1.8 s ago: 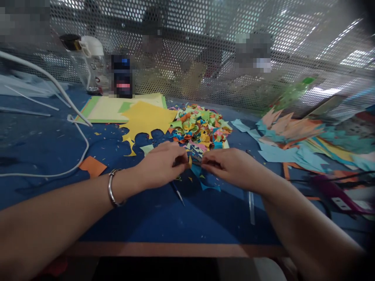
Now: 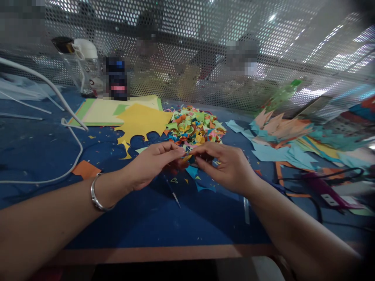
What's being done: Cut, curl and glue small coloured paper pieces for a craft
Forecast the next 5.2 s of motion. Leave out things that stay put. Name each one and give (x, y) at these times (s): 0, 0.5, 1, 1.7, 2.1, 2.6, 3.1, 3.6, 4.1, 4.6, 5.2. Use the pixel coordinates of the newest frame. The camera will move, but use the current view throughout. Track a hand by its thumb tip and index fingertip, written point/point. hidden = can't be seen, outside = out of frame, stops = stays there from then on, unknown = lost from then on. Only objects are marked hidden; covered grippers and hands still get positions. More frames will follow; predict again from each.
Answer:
small round yellow paper piece: (187, 157) (186, 155) (183, 161) (180, 162) (183, 159) (188, 153) (188, 153) (189, 152) (188, 154) (188, 155) (188, 159)
left hand: (188, 150)/(184, 159) (185, 159)/(182, 159) (183, 158)/(181, 157) (186, 163)/(181, 155) (190, 155)/(182, 147) (180, 150)/(179, 148) (181, 159)/(185, 158) (182, 158)/(186, 158) (185, 163)/(183, 160) (188, 168)/(185, 157) (184, 166)/(185, 160)
right hand: (197, 158)/(190, 157) (196, 159)/(189, 160) (192, 166)/(186, 168) (188, 170)/(180, 166) (191, 168)/(184, 167) (193, 159)/(189, 154) (193, 159)/(189, 155) (193, 159)/(189, 156) (193, 161)/(188, 160) (194, 164)/(189, 162) (192, 164)/(190, 165)

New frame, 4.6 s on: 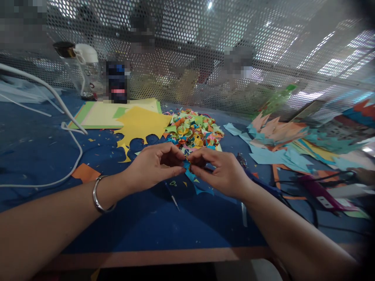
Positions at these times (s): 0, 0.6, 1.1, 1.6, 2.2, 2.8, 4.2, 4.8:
small round yellow paper piece: (187, 158) (187, 162) (186, 162) (185, 163) (185, 163) (185, 163) (184, 167) (184, 164)
left hand: (187, 172)/(184, 161) (183, 170)/(184, 164) (184, 175)/(183, 165) (184, 173)/(182, 165) (183, 175)/(181, 167) (181, 176)/(181, 165) (178, 170)/(182, 172) (183, 170)/(180, 169)
right hand: (192, 167)/(188, 165) (191, 168)/(189, 169) (191, 170)/(189, 170) (190, 171)/(188, 172) (190, 171)/(188, 172) (189, 170)/(187, 172) (187, 172)/(188, 177) (189, 169)/(186, 172)

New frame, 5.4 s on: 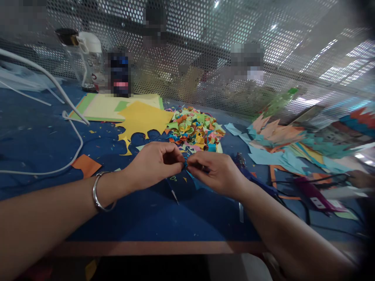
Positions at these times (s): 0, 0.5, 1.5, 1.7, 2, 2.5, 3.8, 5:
small round yellow paper piece: (186, 162) (184, 162) (181, 152) (183, 154) (184, 157) (187, 164) (187, 167) (178, 141)
blue hot glue gun: (254, 180) (254, 180) (256, 174) (267, 173) (252, 182) (238, 185) (237, 188) (249, 169)
left hand: (183, 167)/(182, 166) (179, 164)/(178, 164) (179, 154)/(174, 150) (178, 157)/(176, 152) (179, 159)/(178, 155) (182, 165)/(181, 161) (181, 168)/(182, 165) (178, 144)/(171, 141)
right hand: (189, 167)/(190, 171) (190, 168)/(189, 168) (252, 178)/(251, 170) (255, 178)/(256, 174) (236, 189)/(232, 183) (224, 191)/(221, 186) (223, 194)/(225, 193) (252, 175)/(251, 169)

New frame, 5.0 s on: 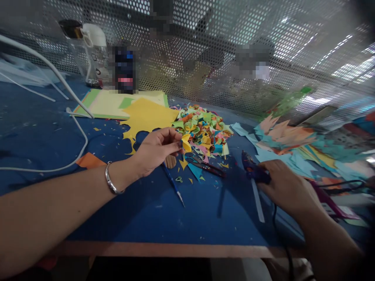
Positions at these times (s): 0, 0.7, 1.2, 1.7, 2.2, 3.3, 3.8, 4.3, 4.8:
small round yellow paper piece: (186, 142) (187, 145) (187, 145) (187, 146) (186, 146) (194, 157) (193, 158) (192, 154) (195, 155)
blue hot glue gun: (258, 172) (261, 183) stops
tiny curled light green paper strip: (179, 180) (179, 180) (179, 179) (178, 180) hidden (198, 161) stops
left hand: (186, 145)/(179, 141) (185, 147)/(181, 144) (183, 148)/(181, 145) (184, 149)/(181, 146) (183, 148)/(181, 145) (180, 160)/(188, 160) (181, 162)/(188, 161) (185, 158)/(186, 157) (186, 159)/(189, 160)
right hand: (260, 178)/(259, 171) (209, 182)/(204, 183) (185, 178)/(181, 179) (183, 179)/(179, 180) (181, 180)/(178, 182) (199, 163)/(199, 167) (198, 164)/(197, 167) (198, 161)/(196, 159) (198, 161)/(197, 162)

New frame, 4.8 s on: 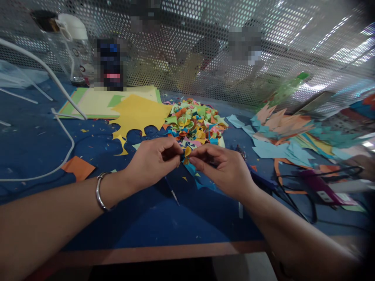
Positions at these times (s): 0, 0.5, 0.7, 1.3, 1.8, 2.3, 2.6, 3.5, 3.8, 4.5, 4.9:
small round yellow paper piece: (187, 152) (187, 153) (187, 154) (186, 152) (186, 153) (187, 154) (187, 155) (186, 155) (186, 146) (190, 144) (215, 116)
left hand: (177, 158)/(181, 158) (176, 159)/(183, 160) (176, 159)/(181, 161) (179, 158)/(180, 158) (179, 158)/(180, 158) (176, 159)/(181, 159) (176, 160)/(181, 160) (177, 161)/(182, 162) (180, 153)/(179, 153) (180, 147)/(179, 138) (165, 137)/(164, 133)
right hand: (190, 159)/(189, 159) (190, 160)/(190, 162) (189, 161)/(188, 161) (190, 160)/(189, 155) (189, 162)/(189, 159) (191, 162)/(192, 160) (191, 163)/(191, 162) (191, 162)/(190, 161) (196, 155)/(194, 151) (198, 152)/(198, 154) (218, 121)/(217, 123)

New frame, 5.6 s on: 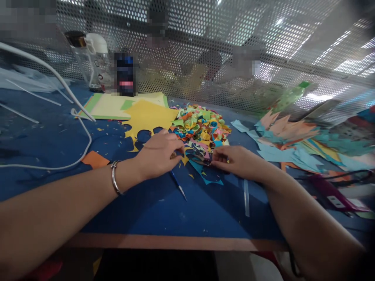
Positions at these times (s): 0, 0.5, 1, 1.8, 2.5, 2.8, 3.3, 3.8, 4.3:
blue paper offcut: (203, 174) (203, 174) (203, 174) (203, 174) (203, 174) (203, 174) (205, 176) (212, 149) (210, 151)
dark red-handled scissors: (210, 162) (210, 163) (215, 161) (212, 158) (215, 158) (215, 161) (215, 164) stops
left hand: (180, 156)/(180, 156) (155, 125)/(163, 126) (158, 146)/(154, 141) (174, 142)/(172, 139) (199, 167)/(198, 162) (199, 169)/(198, 164) (198, 170)/(201, 166) (210, 150)/(203, 150) (207, 152)/(194, 154)
right hand: (212, 162)/(217, 165) (212, 162)/(217, 165) (212, 159)/(217, 160) (214, 156)/(217, 157) (216, 154)/(218, 156) (212, 158)/(215, 159) (211, 156)/(213, 156) (215, 152)/(212, 151) (204, 159)/(201, 155)

